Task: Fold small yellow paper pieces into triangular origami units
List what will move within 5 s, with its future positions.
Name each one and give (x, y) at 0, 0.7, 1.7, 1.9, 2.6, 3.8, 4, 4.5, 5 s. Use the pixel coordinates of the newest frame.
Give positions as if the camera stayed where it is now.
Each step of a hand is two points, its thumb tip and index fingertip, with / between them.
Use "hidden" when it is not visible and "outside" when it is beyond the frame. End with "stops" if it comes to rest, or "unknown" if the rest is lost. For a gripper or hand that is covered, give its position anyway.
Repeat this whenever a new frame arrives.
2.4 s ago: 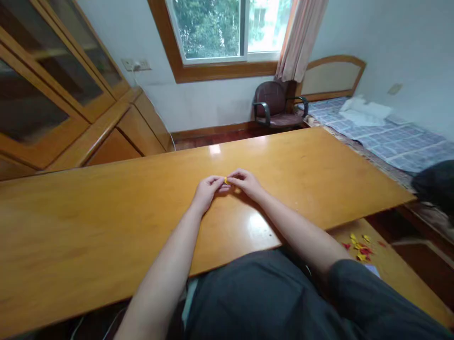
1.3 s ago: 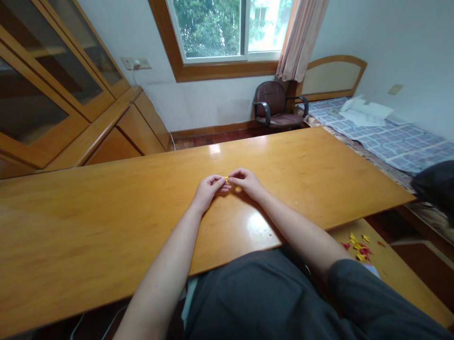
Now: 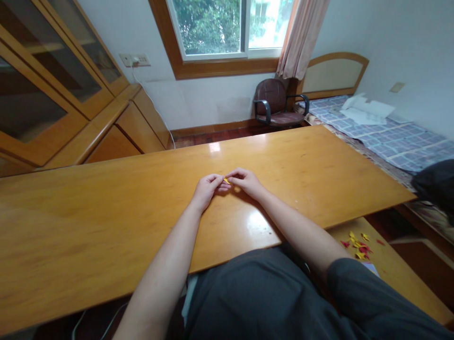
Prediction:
right hand: (229, 180)/(227, 179) (228, 179)/(230, 170) stops

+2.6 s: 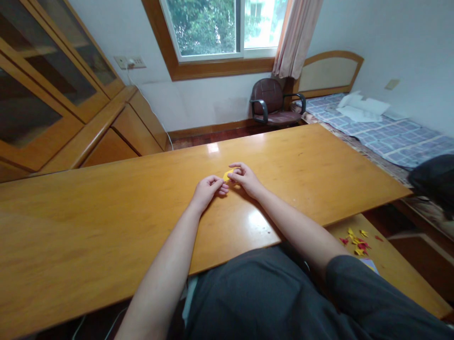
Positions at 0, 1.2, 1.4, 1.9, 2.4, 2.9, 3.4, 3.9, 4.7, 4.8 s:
right hand: (229, 175)/(231, 168) (227, 179)/(228, 170) (227, 179)/(228, 170) (227, 179)/(228, 170) (227, 178)/(229, 169) (231, 172)/(230, 168) (226, 180)/(227, 169) (226, 181)/(226, 170) (225, 182)/(225, 174) (225, 181)/(225, 177)

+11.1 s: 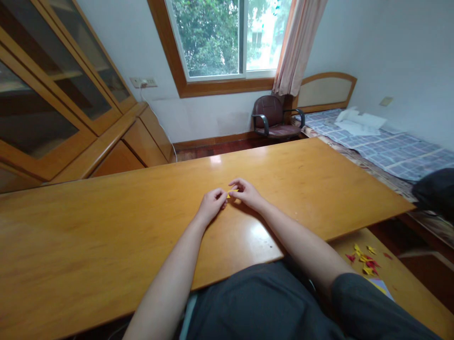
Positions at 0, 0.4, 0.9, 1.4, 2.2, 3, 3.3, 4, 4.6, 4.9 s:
right hand: (230, 194)/(230, 186) (231, 194)/(230, 184) (232, 191)/(232, 184) (231, 190)/(232, 181) (232, 188)/(235, 177) (229, 191)/(231, 182) stops

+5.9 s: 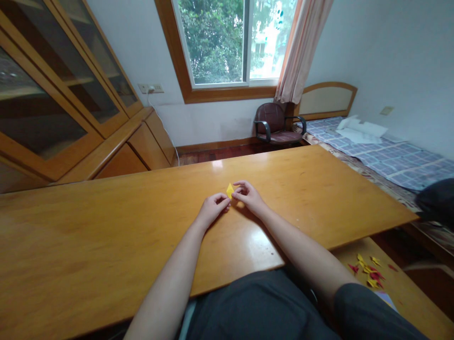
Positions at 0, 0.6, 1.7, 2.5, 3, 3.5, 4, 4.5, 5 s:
left hand: (231, 200)/(229, 205) (230, 199)/(228, 202) (232, 200)/(229, 205) (232, 202)/(230, 206) (231, 202)/(230, 205) (226, 195)/(227, 201) (227, 196)/(226, 199) (228, 201)/(226, 199) (227, 197)/(224, 192)
right hand: (232, 195)/(235, 186) (231, 197)/(234, 187) (233, 196)/(237, 189) (233, 197)/(238, 191) (232, 196)/(235, 188) (232, 197)/(234, 191) (231, 198)/(232, 195) (232, 197)/(231, 195) (229, 200)/(226, 198)

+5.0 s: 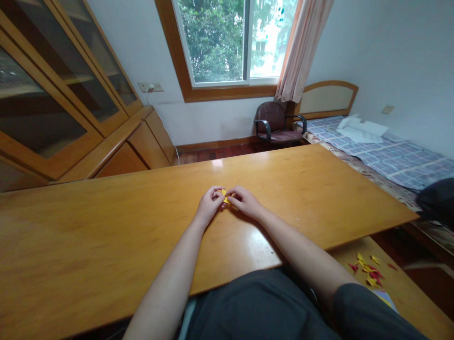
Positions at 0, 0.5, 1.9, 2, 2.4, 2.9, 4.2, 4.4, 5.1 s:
left hand: (227, 196)/(224, 191) (226, 197)/(224, 191) (229, 200)/(224, 188) (229, 199)/(225, 187) (226, 195)/(224, 188) (226, 195)/(224, 189) (229, 198)/(226, 187) (228, 198)/(228, 196) (232, 201)/(231, 199)
right hand: (229, 199)/(226, 198) (229, 201)/(231, 198) (232, 196)/(233, 188) (232, 196)/(233, 188) (233, 196)/(233, 192) (232, 196)/(233, 193) stops

